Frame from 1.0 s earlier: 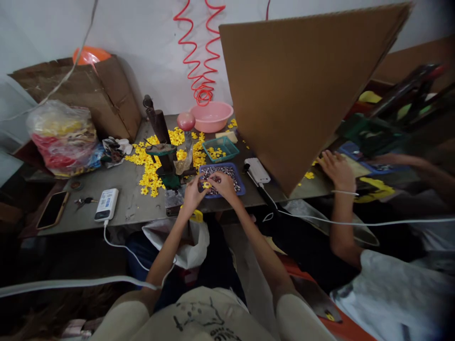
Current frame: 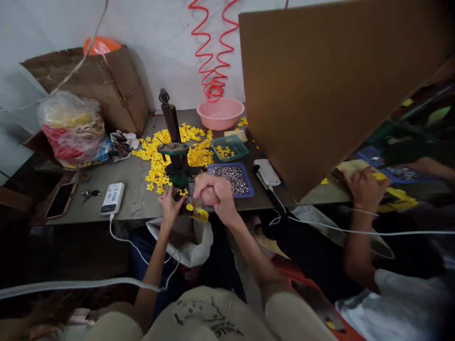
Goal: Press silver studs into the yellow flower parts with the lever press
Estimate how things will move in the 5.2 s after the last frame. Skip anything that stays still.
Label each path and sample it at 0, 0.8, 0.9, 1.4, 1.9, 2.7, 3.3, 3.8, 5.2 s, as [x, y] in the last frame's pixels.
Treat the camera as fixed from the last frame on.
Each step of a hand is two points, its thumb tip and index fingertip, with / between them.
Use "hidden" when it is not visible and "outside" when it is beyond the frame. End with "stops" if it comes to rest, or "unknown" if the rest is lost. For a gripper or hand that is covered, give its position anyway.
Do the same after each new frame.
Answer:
press lever with red ball knob: [209, 195] [204, 116] [204, 116] [204, 116] [204, 116] [204, 116] [209, 179] [203, 115] [203, 115]
yellow plastic flower: hidden [160, 187] [161, 188] [179, 202] [186, 203] [180, 196] [180, 189] hidden hidden
left hand: [185, 193]/[176, 185] [162, 192]/[160, 186] [162, 191]/[161, 186] [181, 202]/[183, 196] [193, 206]/[188, 197] [183, 200]/[180, 193] [182, 196]/[178, 191] [156, 201]/[154, 193] [181, 202]/[178, 195]
right hand: [213, 169]/[189, 189] [223, 183]/[221, 182] [227, 181]/[224, 179] [198, 196]/[198, 195] [186, 199]/[187, 199] [223, 166]/[216, 164] [226, 180]/[198, 172] [223, 181]/[220, 182] [219, 167]/[215, 166]

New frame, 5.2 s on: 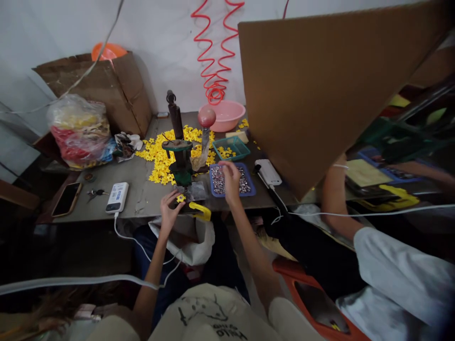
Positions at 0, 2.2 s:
right hand: [222, 165]/[217, 165] [226, 176]/[227, 174]

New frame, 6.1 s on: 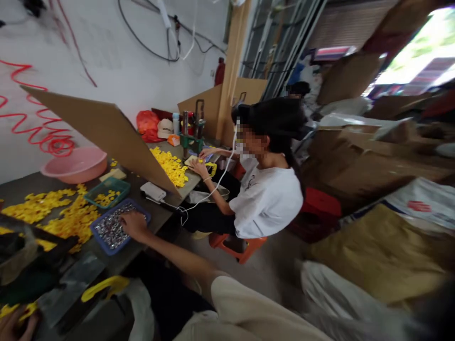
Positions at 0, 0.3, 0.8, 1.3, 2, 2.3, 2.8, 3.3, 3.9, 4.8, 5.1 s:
press lever with red ball knob: hidden outside outside outside outside [3, 209] [46, 193] [46, 193] [46, 193] [35, 195] [82, 275]
yellow plastic flower: hidden [29, 314] [20, 325] [46, 316] [65, 312] [72, 294] [79, 340] hidden hidden hidden hidden
yellow plastic flower: hidden hidden hidden outside outside outside outside outside [78, 302] [68, 299] [71, 294]
right hand: [121, 223]/[120, 222] [121, 225]/[120, 225] [124, 229]/[122, 228] [72, 292]/[77, 291] [92, 227]/[91, 226] [1, 190]/outside [96, 239]/[96, 236] [119, 232]/[120, 234] [87, 276]/[92, 275] [25, 175]/outside [34, 278]/[9, 312]

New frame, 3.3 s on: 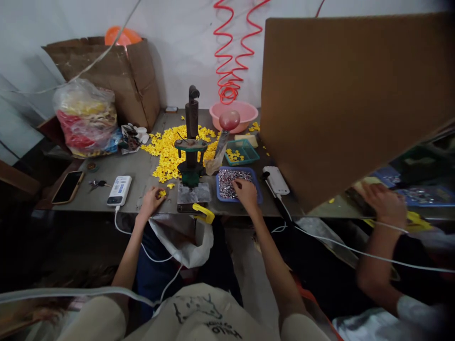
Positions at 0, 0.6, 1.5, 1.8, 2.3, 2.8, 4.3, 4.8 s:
press lever with red ball knob: [229, 119] [229, 119] [223, 118] [223, 196] [200, 113] [200, 113] [222, 116] [225, 120]
yellow plastic flower: [163, 193] [199, 202] [189, 193] [191, 192] hidden hidden hidden hidden
yellow plastic flower: hidden hidden hidden hidden [173, 182] [177, 185] [191, 190] [184, 215]
left hand: [166, 195]/[165, 190] [202, 209]/[199, 197] [189, 194]/[186, 189] [190, 191]/[186, 187] [178, 211]/[177, 205] [177, 187]/[176, 185] [193, 194]/[181, 178] [186, 217]/[185, 204]
right hand: [233, 182]/[231, 184] [212, 194]/[211, 195] [258, 94]/[218, 105] [239, 182]/[208, 186] [226, 183]/[225, 181] [231, 178]/[230, 178] [263, 89]/[219, 109] [229, 173]/[225, 167]

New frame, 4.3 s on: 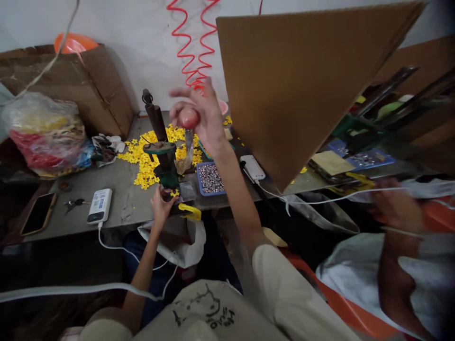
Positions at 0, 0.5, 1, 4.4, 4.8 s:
yellow plastic flower: [174, 193] [171, 219] hidden hidden hidden
left hand: [177, 197]/[162, 183] [174, 220]/[170, 208] [148, 188]/[147, 182] [177, 250]/[180, 241] [176, 253]/[178, 243]
right hand: [212, 90]/[179, 112] [205, 170]/[201, 165] [211, 184]/[209, 183] [171, 246]/[178, 249] [178, 251]/[178, 247]

